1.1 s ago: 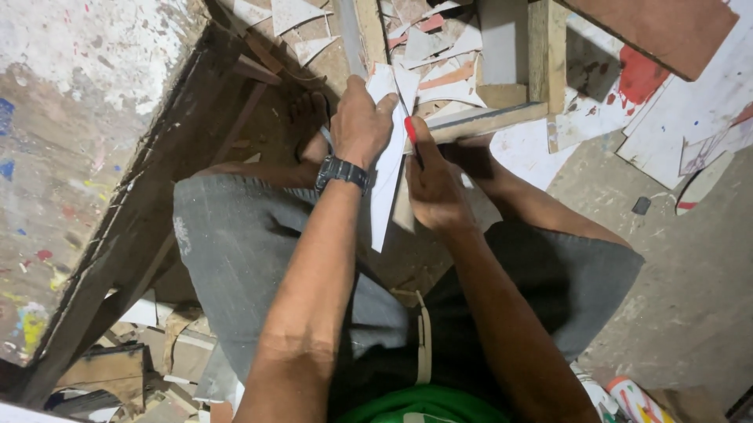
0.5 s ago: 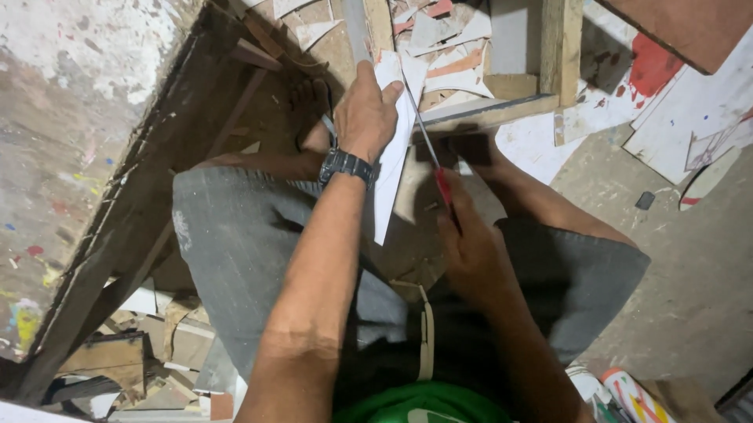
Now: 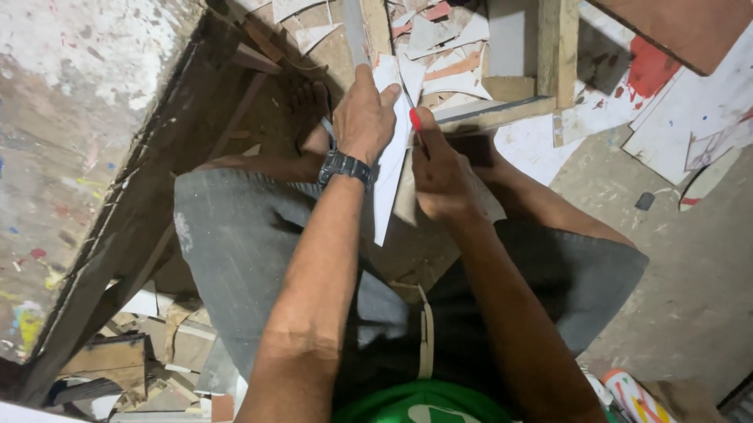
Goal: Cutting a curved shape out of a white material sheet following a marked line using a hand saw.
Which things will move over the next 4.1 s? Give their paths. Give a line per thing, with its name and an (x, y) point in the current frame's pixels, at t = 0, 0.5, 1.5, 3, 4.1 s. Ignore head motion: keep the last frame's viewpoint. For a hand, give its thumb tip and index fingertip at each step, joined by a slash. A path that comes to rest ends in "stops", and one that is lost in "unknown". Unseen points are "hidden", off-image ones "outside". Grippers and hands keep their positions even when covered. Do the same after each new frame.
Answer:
red-handled hand saw: (413, 112) (442, 177) (442, 178) (444, 185) (418, 129)
right hand: (408, 141)/(421, 108) (448, 221)/(450, 173) (449, 218)/(451, 171) (449, 231)/(450, 184) (414, 174)/(420, 149)

